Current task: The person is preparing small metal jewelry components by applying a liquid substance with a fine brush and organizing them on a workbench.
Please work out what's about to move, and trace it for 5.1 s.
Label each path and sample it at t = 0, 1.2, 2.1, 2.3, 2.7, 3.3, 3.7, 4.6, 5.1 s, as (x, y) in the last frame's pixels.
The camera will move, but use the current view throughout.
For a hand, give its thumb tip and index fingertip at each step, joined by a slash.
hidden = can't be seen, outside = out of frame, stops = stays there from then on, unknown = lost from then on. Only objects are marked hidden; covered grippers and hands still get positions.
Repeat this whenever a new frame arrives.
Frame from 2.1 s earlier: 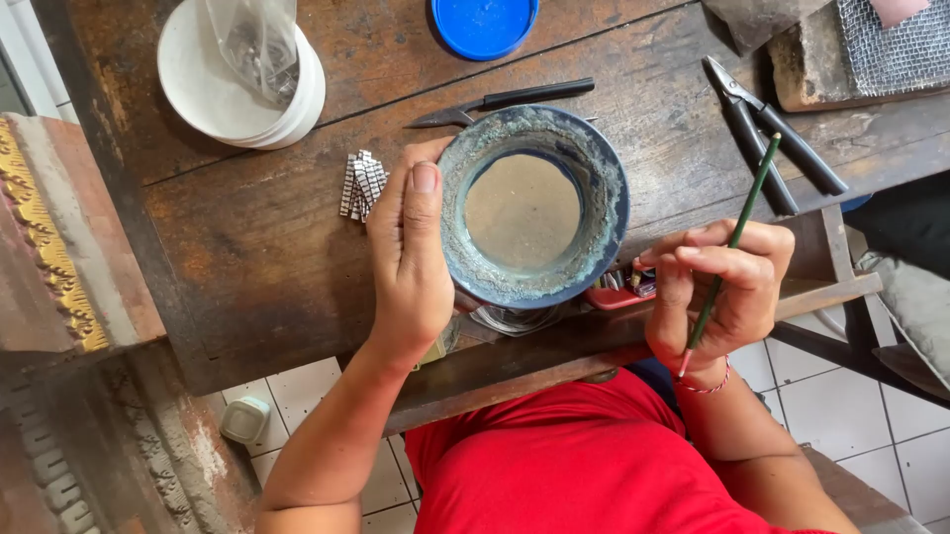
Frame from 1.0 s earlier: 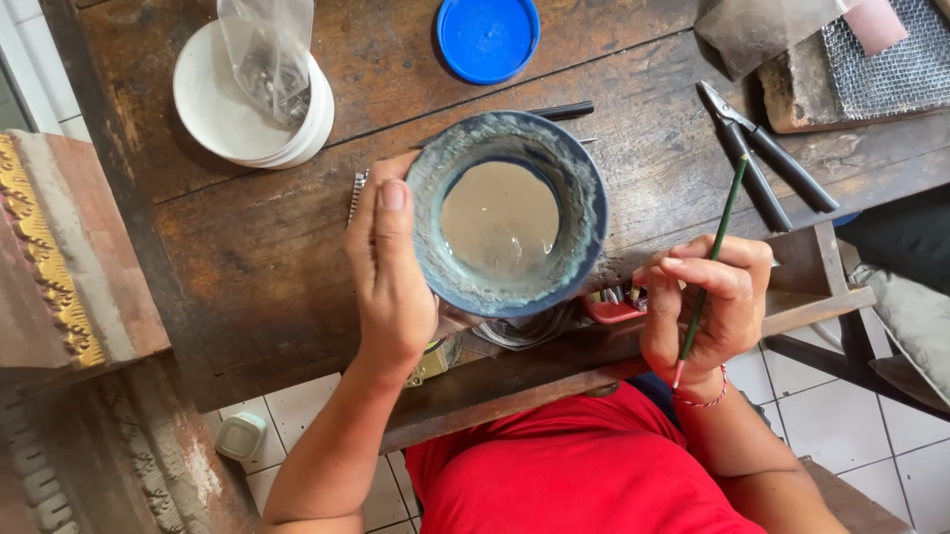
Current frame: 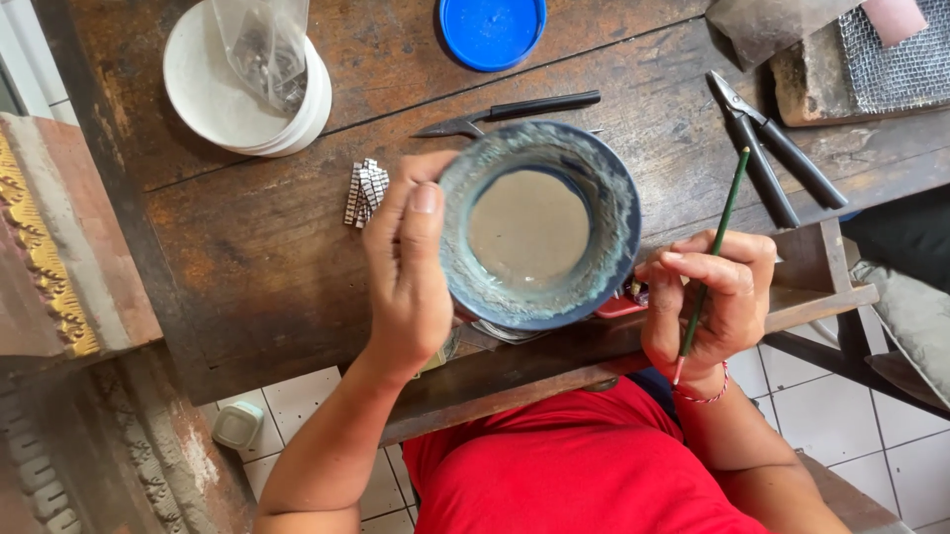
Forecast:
blue crusted bowl: (536, 224) (530, 189) (527, 193) (524, 192) (525, 201) (540, 221) (484, 150) (487, 145) (528, 147)
thin green paintbrush: (712, 264) (738, 309) (722, 295) (722, 296) (751, 302) (812, 324) (816, 288) (632, 122) (694, 95)
left hand: (422, 194)/(474, 177) (433, 191)/(465, 167) (430, 194)/(462, 169) (427, 193)/(461, 171) (431, 196)/(465, 175) (435, 199)/(472, 177) (378, 166)/(402, 134) (393, 159)/(419, 133) (448, 151)/(470, 130)
right hand: (673, 256)/(672, 257) (652, 276)/(615, 260) (628, 269)/(596, 250) (624, 269)/(593, 250) (688, 282)/(644, 257) (814, 328)/(743, 291) (774, 232)/(728, 213) (606, 110)/(591, 107) (678, 80)/(648, 80)

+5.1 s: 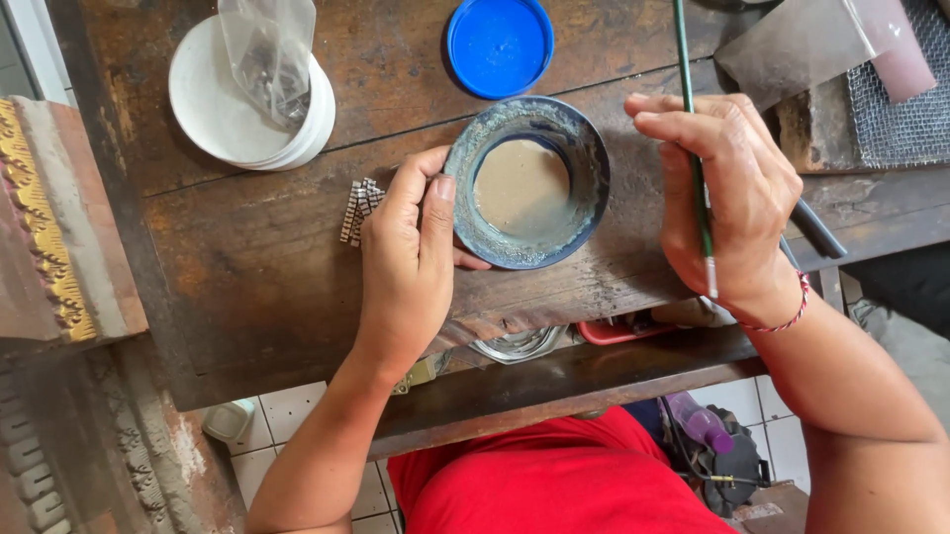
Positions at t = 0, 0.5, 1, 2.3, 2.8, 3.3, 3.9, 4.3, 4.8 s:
blue crusted bowl: (525, 182) (522, 182) (517, 200) (530, 238) (527, 238) (526, 261) (528, 256) (520, 248) (526, 273)
thin green paintbrush: (693, 148) (785, 137) (797, 131) (809, 131) (803, 128) (794, 129) stops
left hand: (445, 182)/(469, 160) (440, 188)/(451, 161) (434, 191)/(441, 175) (433, 210)/(451, 190) (432, 211)/(449, 191) (445, 217)/(466, 207) (446, 215)/(467, 198) (437, 209)/(458, 199) (448, 224)/(471, 207)
right hand: (677, 133)/(648, 129) (737, 142)/(665, 156) (748, 147)/(680, 149) (757, 145)/(684, 150) (751, 144)/(681, 150) (739, 143)/(673, 153) (744, 143)/(678, 148) (737, 147)/(674, 151) (735, 147)/(672, 155)

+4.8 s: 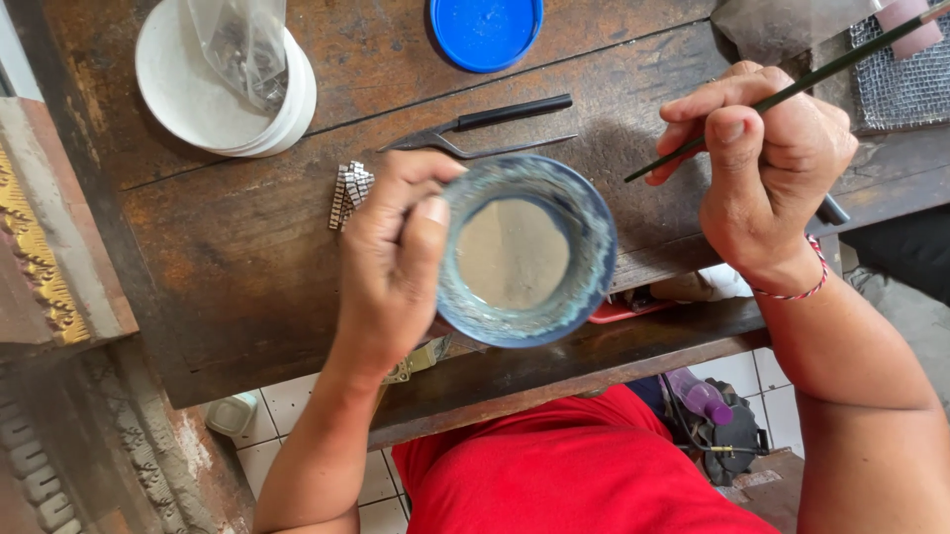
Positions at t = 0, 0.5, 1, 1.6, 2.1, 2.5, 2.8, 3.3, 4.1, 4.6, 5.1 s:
blue crusted bowl: (521, 251) (518, 238) (518, 220) (512, 242) (514, 243) (513, 217) (508, 204) (511, 183) (521, 184) (514, 174) (515, 198)
left hand: (438, 202)/(461, 184) (429, 191)/(451, 176) (412, 189)/(436, 166) (420, 192)/(446, 181) (425, 199)/(452, 183) (405, 186)/(426, 160) (399, 186)/(422, 155) (419, 178)/(430, 151) (430, 174)/(442, 154) (429, 175)/(440, 149) (425, 180)/(438, 165)

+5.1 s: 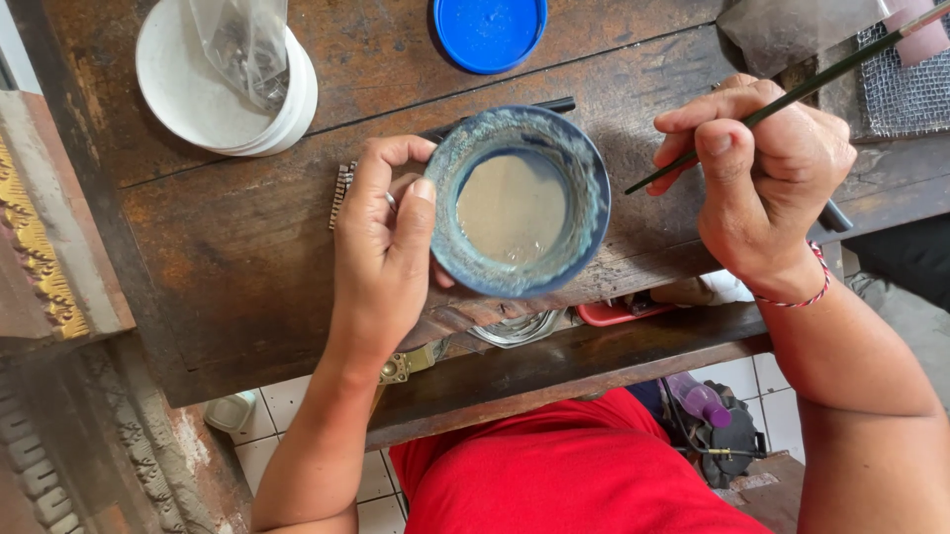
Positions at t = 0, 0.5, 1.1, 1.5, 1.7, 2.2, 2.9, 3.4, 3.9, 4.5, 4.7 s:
blue crusted bowl: (515, 202) (521, 247) (535, 204) (527, 202) (524, 208) (540, 242) (544, 227) (532, 204) (510, 175) stops
left hand: (424, 183)/(437, 168) (439, 204)/(461, 189) (443, 187)/(456, 167) (429, 186)/(443, 164) (431, 191)/(444, 166) (442, 203)/(466, 183) (446, 197)/(466, 176) (436, 187)/(450, 167) (425, 180)/(433, 154) (422, 176)/(427, 142) (423, 178)/(428, 145)
right hand: (724, 119)/(668, 127) (721, 120)/(662, 125) (721, 121)/(665, 125) (724, 120)/(664, 125) (723, 120)/(664, 126) (718, 120)/(661, 124) (719, 121)/(663, 125) (716, 122)/(662, 127) (714, 120)/(662, 127) (712, 119)/(664, 105) (712, 115)/(661, 107)

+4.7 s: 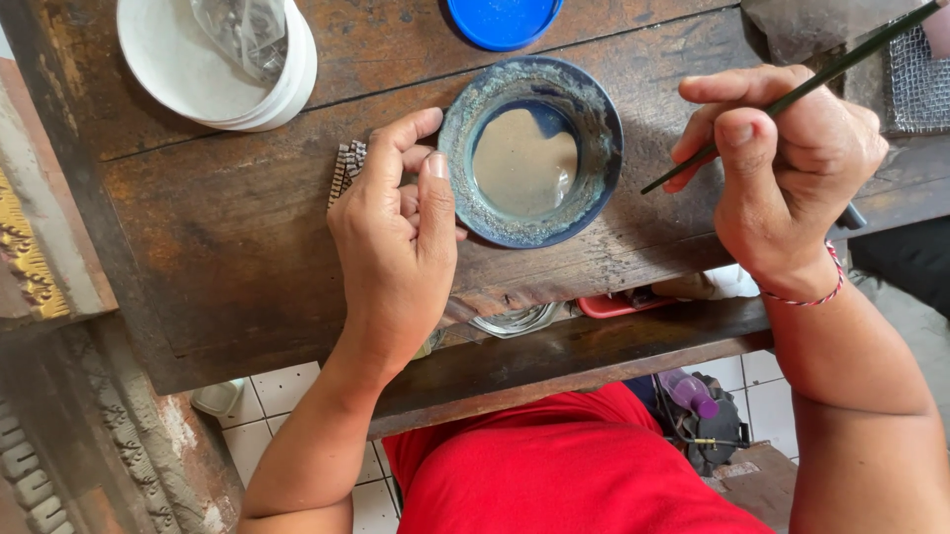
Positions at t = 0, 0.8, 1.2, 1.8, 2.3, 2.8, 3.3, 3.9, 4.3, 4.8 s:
thin green paintbrush: (812, 83) (692, 295) (655, 322) (638, 322) (633, 305) (633, 313) (646, 316) (627, 330) (664, 313) (726, 266)
left hand: (433, 160)/(438, 124) (402, 171)/(406, 175) (396, 170)/(387, 126) (414, 171)/(391, 123) (418, 176)/(395, 128) (418, 178)/(397, 130) (421, 180)/(398, 133) (423, 182)/(399, 130) (392, 179)/(344, 113) (214, 388)/(160, 325)
right hand: (748, 102)/(687, 92) (623, 263)/(599, 234) (591, 284)/(576, 255) (575, 291)/(562, 259) (579, 276)/(566, 246) (585, 280)/(567, 255) (598, 280)/(573, 256) (582, 311)/(564, 280) (614, 291)/(589, 273) (699, 227)/(670, 197)

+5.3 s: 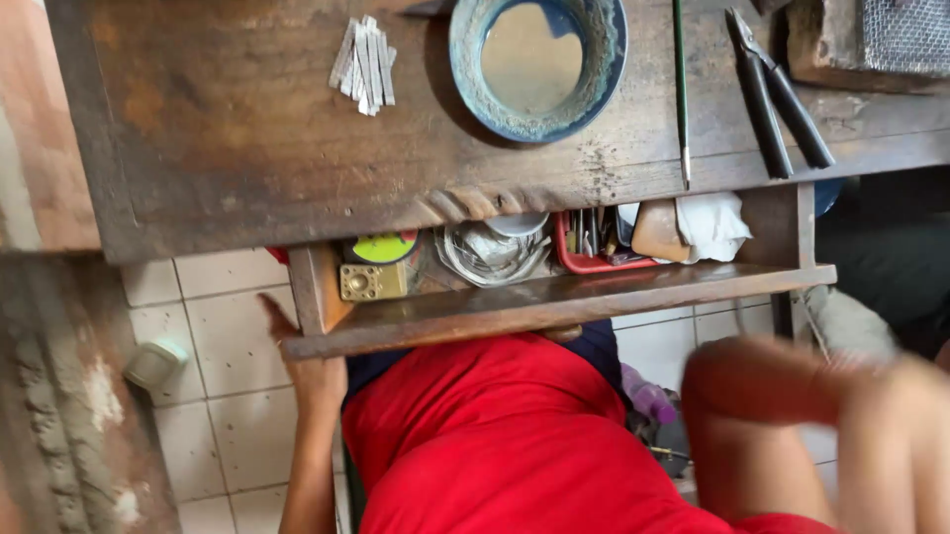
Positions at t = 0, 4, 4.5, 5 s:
thin green paintbrush: (681, 82) (715, 88) (715, 76) (676, 80)
right hand: (683, 74)/(652, 69) (724, 114)/(644, 82) (708, 81)/(643, 66) (671, 65)/(614, 73)

